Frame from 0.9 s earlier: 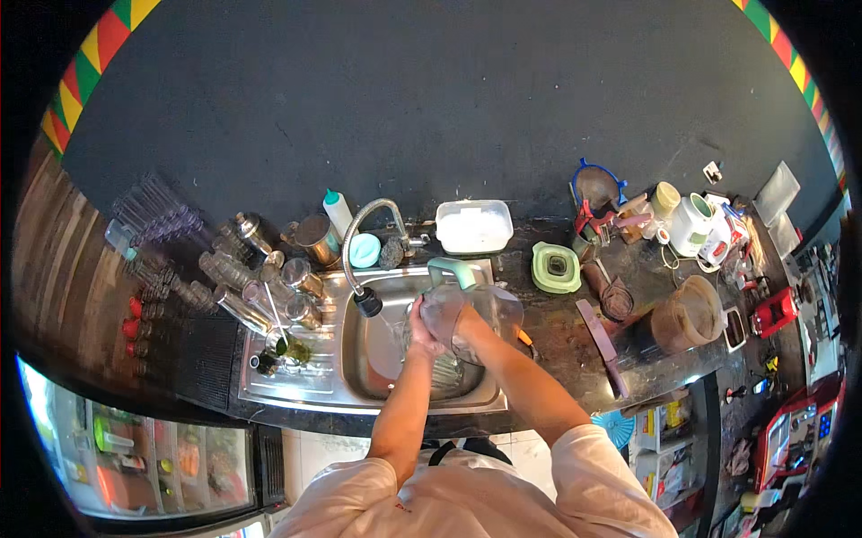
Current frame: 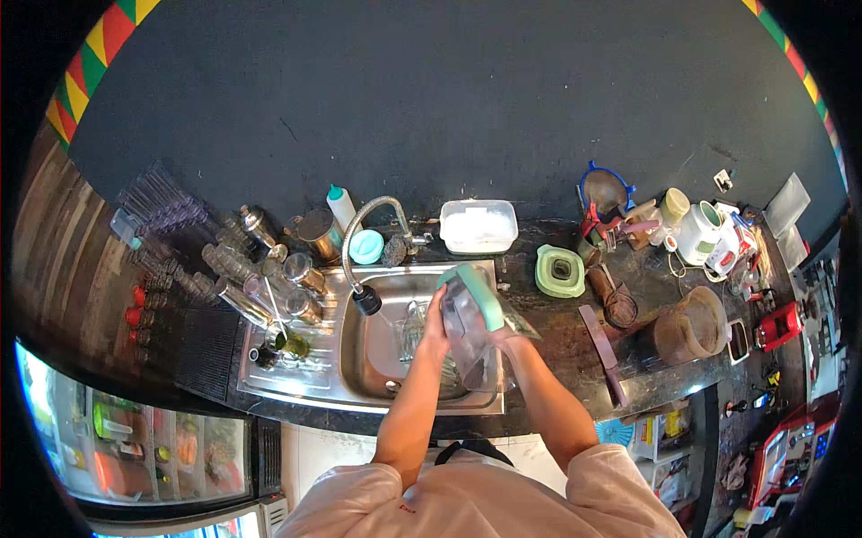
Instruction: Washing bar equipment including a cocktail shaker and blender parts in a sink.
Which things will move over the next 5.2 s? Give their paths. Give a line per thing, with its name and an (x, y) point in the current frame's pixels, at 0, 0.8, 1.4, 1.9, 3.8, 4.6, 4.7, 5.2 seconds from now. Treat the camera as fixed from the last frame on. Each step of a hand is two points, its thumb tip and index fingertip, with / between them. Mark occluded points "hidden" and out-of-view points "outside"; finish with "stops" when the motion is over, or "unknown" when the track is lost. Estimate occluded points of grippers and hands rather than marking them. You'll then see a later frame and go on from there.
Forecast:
clear blender jar with green handle: (473, 323) (485, 315) (467, 312) (477, 313) (476, 302) stops
soapy grey scrubbing sponge: hidden hidden (448, 326) (465, 321) hidden hidden hidden hidden
left hand: (444, 284)/(468, 287) (473, 281)/(475, 284) (427, 285)/(454, 283) (432, 297)/(462, 293) (446, 313)/(453, 296) (428, 284)/(442, 280) (434, 286)/(441, 280) (445, 292)/(441, 294)
right hand: (470, 317)/(469, 300) (467, 334)/(469, 311) (460, 335)/(452, 328) (459, 336)/(459, 320) (467, 303)/(469, 286) (479, 307)/(480, 294) (463, 314)/(468, 299) (475, 317)/(477, 302)

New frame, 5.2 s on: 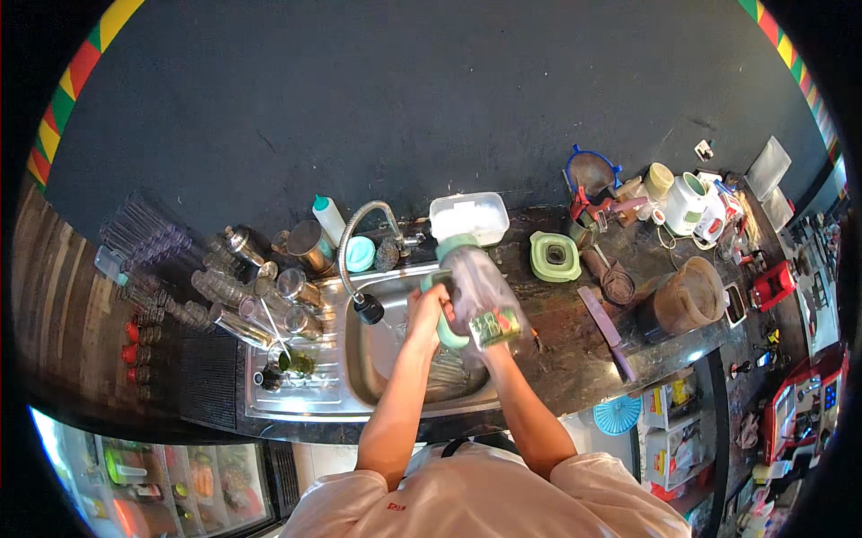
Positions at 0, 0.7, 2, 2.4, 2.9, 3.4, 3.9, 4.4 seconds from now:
clear blender jar with green handle: (481, 296) (475, 278) (456, 288) (448, 304) (444, 311) (453, 305) (451, 321) (438, 298)
soapy grey scrubbing sponge: hidden (481, 289) (527, 312) (448, 291) (467, 332) (466, 309) (465, 293) (508, 263)
left hand: (450, 290)/(447, 292) (438, 315)/(437, 306) (427, 303)/(423, 300) (427, 319)/(425, 300) (428, 327)/(426, 316) (391, 313)/(438, 294) (428, 292)/(462, 298) (415, 314)/(405, 302)
right hand: (480, 311)/(481, 295) (491, 292)/(479, 282) (513, 327)/(510, 313) (457, 322)/(448, 297) (477, 346)/(467, 318) (462, 351)/(451, 334) (452, 319)/(461, 290) (492, 293)/(486, 270)

